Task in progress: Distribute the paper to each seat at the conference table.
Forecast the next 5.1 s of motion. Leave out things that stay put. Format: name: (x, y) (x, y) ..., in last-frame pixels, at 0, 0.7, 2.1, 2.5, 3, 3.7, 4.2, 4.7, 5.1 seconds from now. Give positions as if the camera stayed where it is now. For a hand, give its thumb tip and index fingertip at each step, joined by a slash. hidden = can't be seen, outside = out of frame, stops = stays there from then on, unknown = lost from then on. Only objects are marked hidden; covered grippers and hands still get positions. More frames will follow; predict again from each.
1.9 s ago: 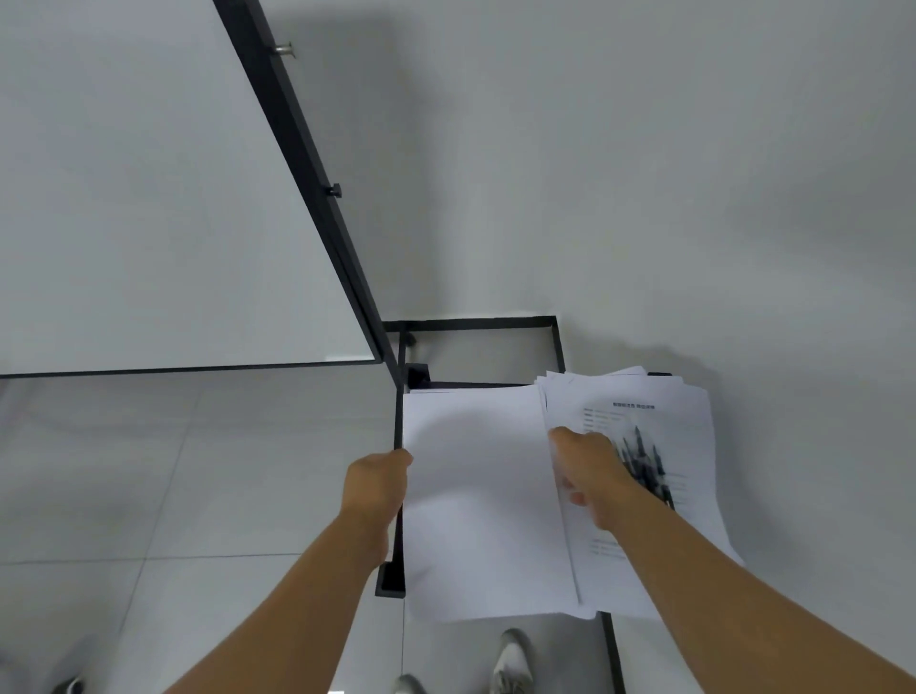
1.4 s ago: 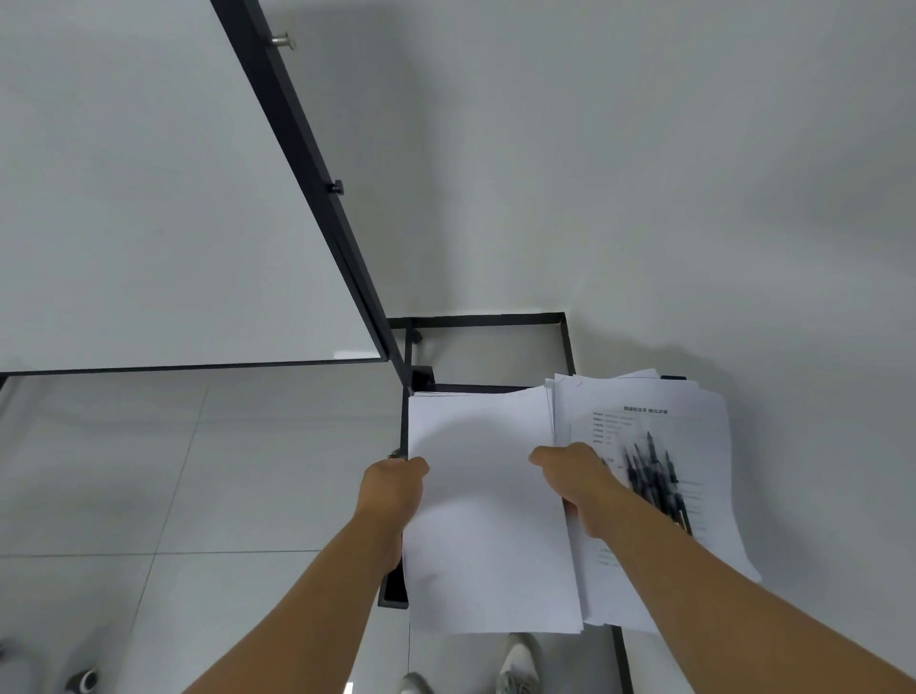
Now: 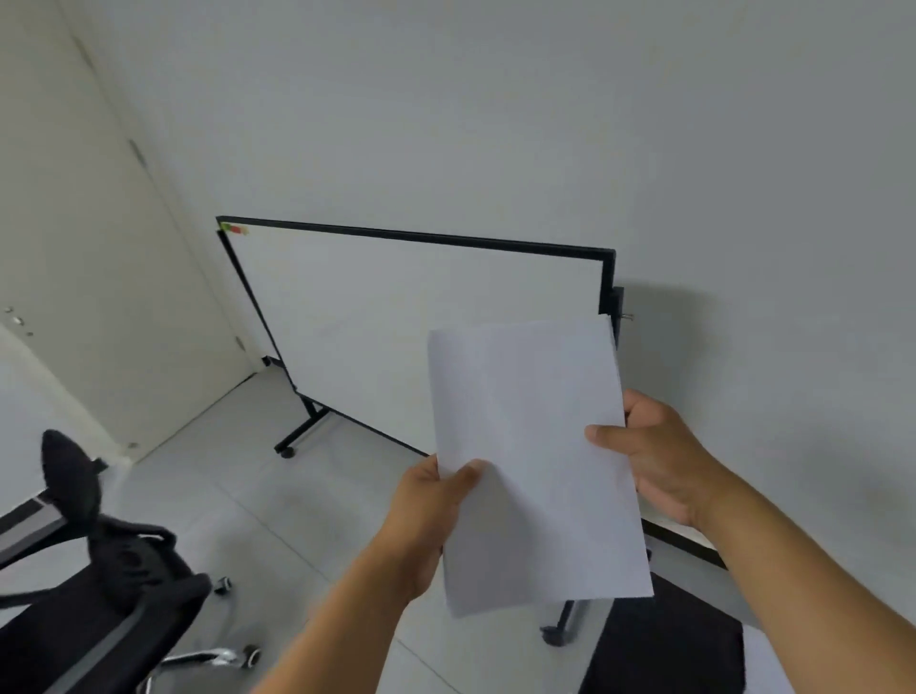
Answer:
stack of white paper: (537, 462) outside outside outside outside outside outside outside outside
left hand: (476, 469)/(485, 472) outside outside outside outside outside outside outside outside
right hand: (587, 435)/(578, 408) (48, 358)/(27, 335) outside outside outside outside outside outside outside

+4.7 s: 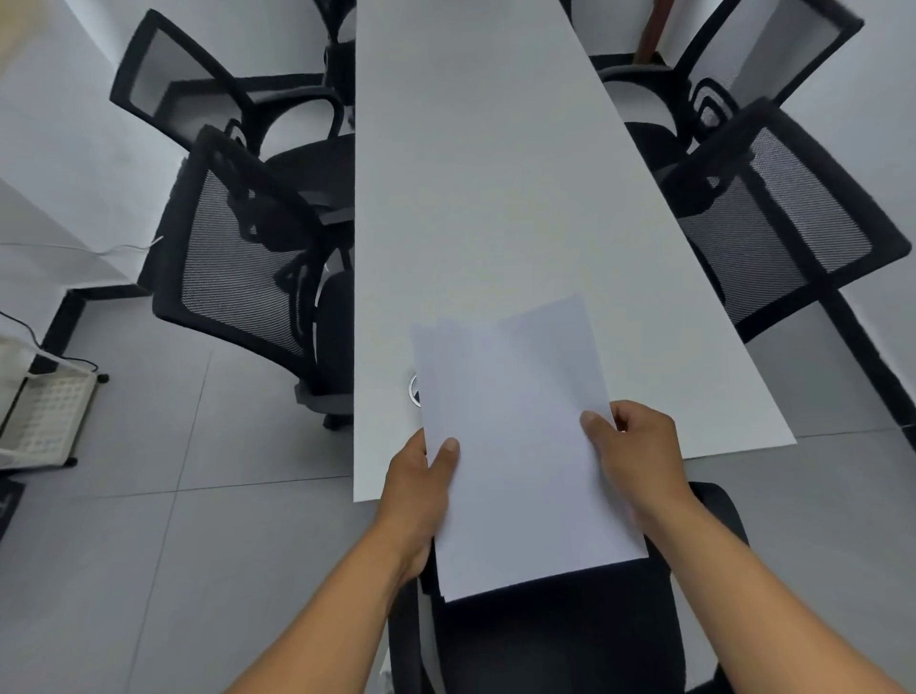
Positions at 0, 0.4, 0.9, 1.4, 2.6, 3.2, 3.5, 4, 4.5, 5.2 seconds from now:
stack of white paper: (521, 448) (512, 448) (447, 436) (461, 426) (436, 409) (400, 317) (271, 269) hidden outside outside
white paper sheet: hidden hidden (579, 425) (593, 423) (531, 350) stops
left hand: (447, 439)/(460, 423) (433, 432)/(450, 420) (401, 419)/(416, 406) (389, 412)/(406, 399) (349, 377)/(377, 365) (260, 279)/(298, 253) outside/(55, 213) unknown
right hand: (589, 416)/(606, 446) (588, 414)/(595, 434) (624, 403)/(634, 419) (627, 403)/(639, 416) (513, 377)/(506, 373) (547, 277)/(525, 266) (562, 196)/(507, 173) unknown

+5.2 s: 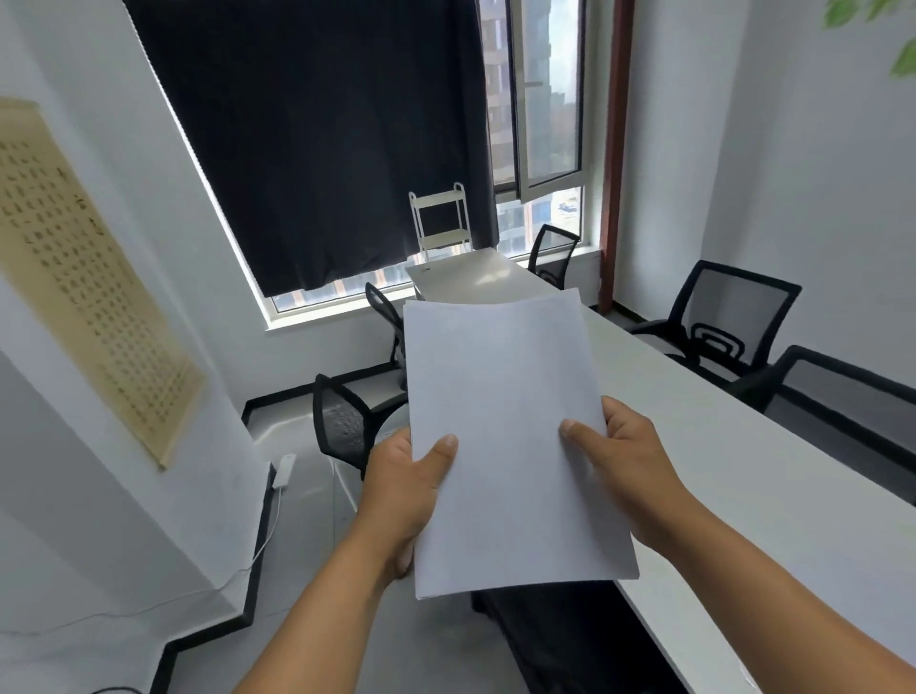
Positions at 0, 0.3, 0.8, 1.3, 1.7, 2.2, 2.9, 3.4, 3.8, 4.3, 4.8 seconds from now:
stack of white paper: (512, 444) (519, 364) (528, 374) (544, 433) (567, 445) (584, 470) (583, 448) (583, 441) (586, 443) (573, 416) (513, 356)
white paper sheet: hidden hidden hidden hidden hidden hidden (669, 586) (674, 587) (682, 580) (680, 563) (680, 563)
left hand: (449, 439)/(457, 432) (472, 356)/(477, 354) (501, 354)/(509, 355) (529, 405)/(536, 408) (554, 418)/(560, 419) (566, 436)/(576, 442) (568, 421)/(575, 429) (567, 414)/(573, 423) (569, 416)/(576, 425) (554, 389)/(564, 395) (490, 337)/(501, 341)
right hand: (570, 422)/(562, 416) (570, 352)/(562, 348) (566, 378)/(563, 375) (576, 447)/(576, 451) (606, 462)/(610, 464) (630, 501)/(625, 506) (670, 554)/(668, 560) (659, 557)/(666, 563) (661, 540)/(668, 552) (600, 431)/(602, 430) (540, 362)/(540, 359)

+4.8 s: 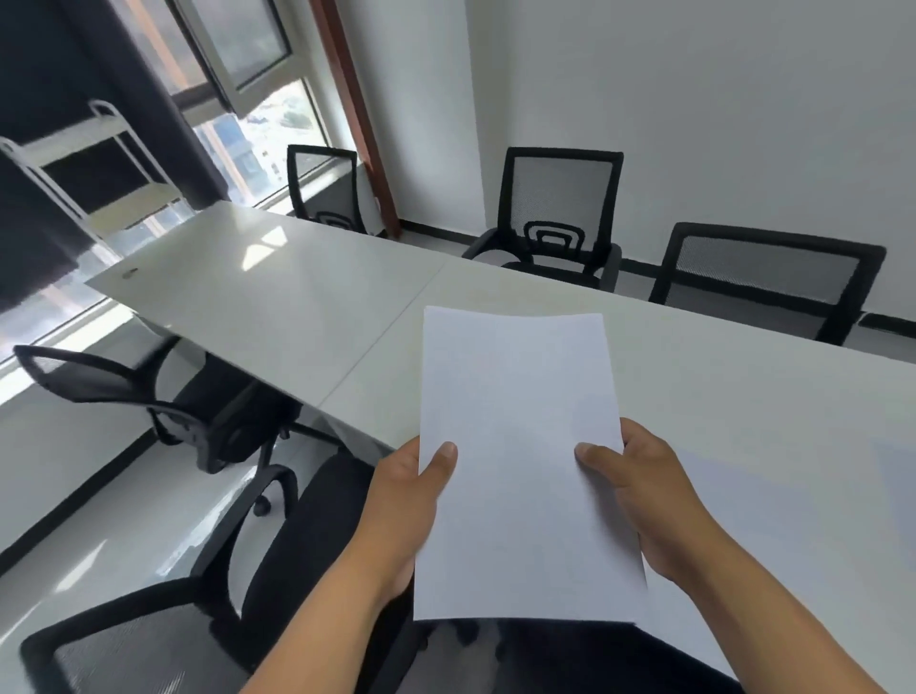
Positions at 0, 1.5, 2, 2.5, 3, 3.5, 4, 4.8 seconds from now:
stack of white paper: (522, 462) (267, 424) (327, 421) (351, 416) (341, 394) (330, 374) (334, 388) (312, 385)
white paper sheet: hidden hidden hidden hidden (438, 439) (464, 440) (471, 444) (477, 417)
left hand: (446, 446)/(469, 437) (223, 393)/(247, 386) (299, 396)/(313, 392) (323, 391)/(335, 390) (331, 375)/(343, 377) (299, 354)/(313, 356) (305, 369)/(319, 369) (284, 368)/(299, 368)
right hand: (584, 450)/(574, 439) (315, 419)/(310, 406) (370, 417)/(378, 420) (404, 420)/(396, 435) (455, 425)/(448, 440) (469, 427)/(470, 444) (461, 429)/(470, 444) (391, 373)/(386, 388)

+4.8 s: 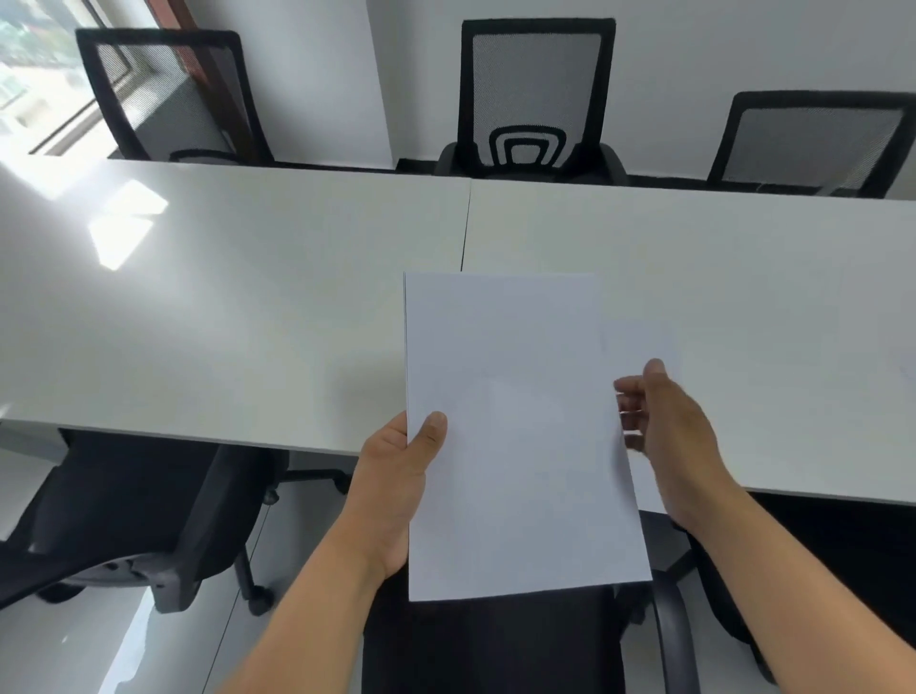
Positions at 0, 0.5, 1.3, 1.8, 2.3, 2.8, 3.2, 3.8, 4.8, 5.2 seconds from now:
stack of white paper: (515, 429) (518, 433) hidden outside outside (64, 359) (147, 338) (90, 337) (57, 272) (91, 273)
white paper sheet: hidden hidden hidden hidden hidden hidden hidden outside (158, 319) (62, 351)
left hand: (437, 417)/(458, 407) (402, 406)/(429, 385) unknown
right hand: (655, 364)/(614, 390) (624, 415)/(597, 399) unknown

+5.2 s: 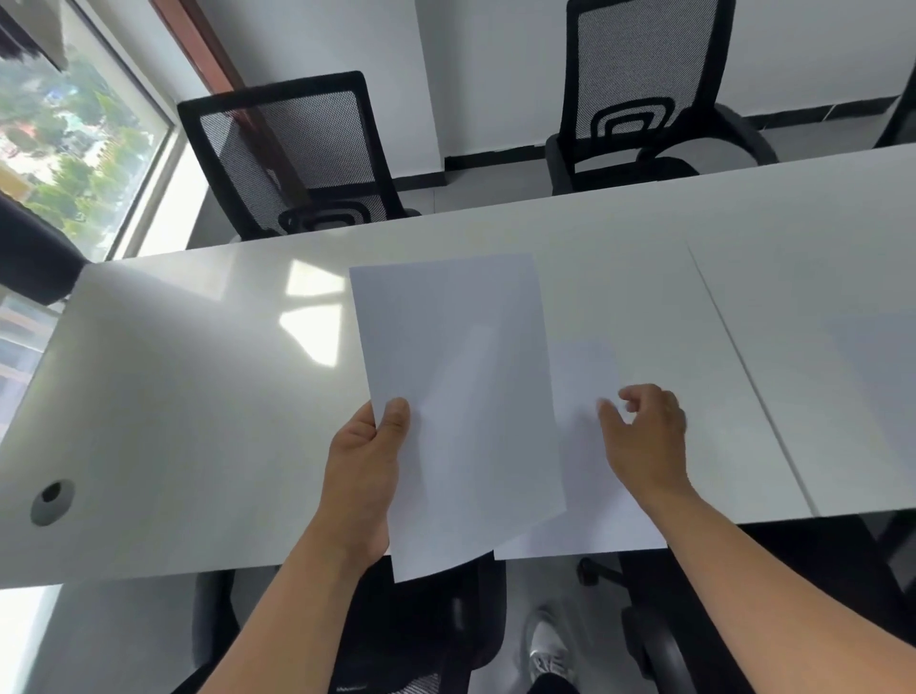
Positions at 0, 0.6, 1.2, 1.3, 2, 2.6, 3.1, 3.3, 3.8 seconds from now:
stack of white paper: (458, 408) (448, 406) (339, 389) (317, 382) (118, 419) (137, 452) (139, 451) (84, 449) (43, 436)
white paper sheet: hidden hidden hidden hidden hidden hidden (131, 419) (164, 455) (190, 482)
left hand: (399, 400)/(422, 399) (362, 395)/(390, 391) (203, 381)/(247, 373) (173, 384)/(219, 374) outside/(35, 417) (36, 451)/(67, 462) (44, 449)/(75, 458) (18, 436)/(41, 454) outside/(11, 432)
right hand: (605, 403)/(619, 402) (519, 366)/(534, 376) (442, 313)/(451, 320) (430, 305)/(436, 304) (219, 356)/(234, 352) (226, 409)/(250, 447) (232, 426)/(243, 459) (269, 428)/(281, 461) (313, 452)/(309, 478)

